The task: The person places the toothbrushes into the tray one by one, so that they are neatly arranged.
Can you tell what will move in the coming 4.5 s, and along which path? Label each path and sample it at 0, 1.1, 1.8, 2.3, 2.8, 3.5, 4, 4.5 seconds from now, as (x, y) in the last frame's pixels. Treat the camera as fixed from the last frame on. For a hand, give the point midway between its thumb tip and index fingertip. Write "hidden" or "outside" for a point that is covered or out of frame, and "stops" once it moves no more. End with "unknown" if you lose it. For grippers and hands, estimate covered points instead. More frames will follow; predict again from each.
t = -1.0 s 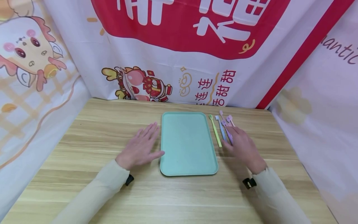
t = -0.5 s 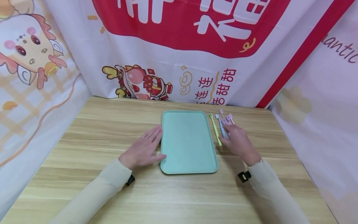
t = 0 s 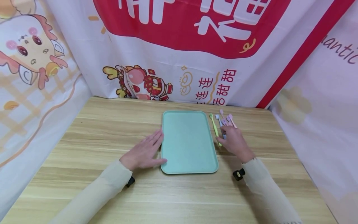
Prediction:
right hand: (215, 134) (213, 136) (213, 135) (214, 135) (214, 135) (215, 133) (213, 133) (207, 133)

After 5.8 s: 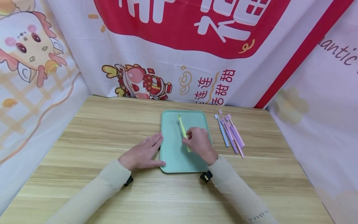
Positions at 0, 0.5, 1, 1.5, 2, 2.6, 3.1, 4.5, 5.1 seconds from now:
yellow-green toothbrush: (184, 133) (175, 134) (170, 135) (168, 137) stops
right hand: (182, 138) (173, 138) (167, 138) (165, 140) (163, 142) (163, 143) (163, 144) (163, 144) (175, 137)

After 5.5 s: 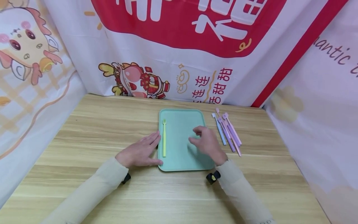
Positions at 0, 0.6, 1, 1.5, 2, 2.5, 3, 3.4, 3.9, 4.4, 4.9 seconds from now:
light blue toothbrush: (219, 129) (219, 129) (219, 129) (219, 129) (219, 128) (219, 129) (219, 129) (219, 129) (218, 127) (215, 123) (209, 122)
right hand: (188, 134) (215, 132) (221, 134) (220, 136) (218, 137) (217, 138) (218, 138) (218, 140) (220, 138) (217, 134) (210, 134)

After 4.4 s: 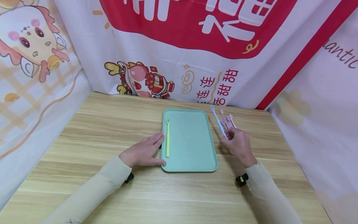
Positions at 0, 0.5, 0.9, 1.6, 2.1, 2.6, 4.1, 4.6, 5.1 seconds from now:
light blue toothbrush: (220, 124) (213, 124) (206, 126) (194, 130) (184, 133) (178, 134) (174, 138) stops
right hand: (221, 135) (214, 135) (206, 137) (195, 142) (185, 144) (177, 145) (172, 148) stops

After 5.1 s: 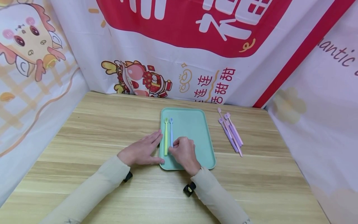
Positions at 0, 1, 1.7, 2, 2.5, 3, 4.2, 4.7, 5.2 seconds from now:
right hand: (169, 146) (169, 147) (178, 141) (188, 138) (213, 141) (227, 142) stops

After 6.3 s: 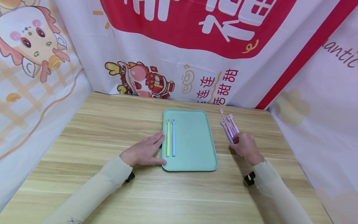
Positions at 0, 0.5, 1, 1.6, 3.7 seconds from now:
purple toothbrush: (230, 137) (230, 137) (229, 136) (229, 136) (217, 130)
right hand: (228, 142) (228, 142) (228, 142) (227, 141) (216, 136)

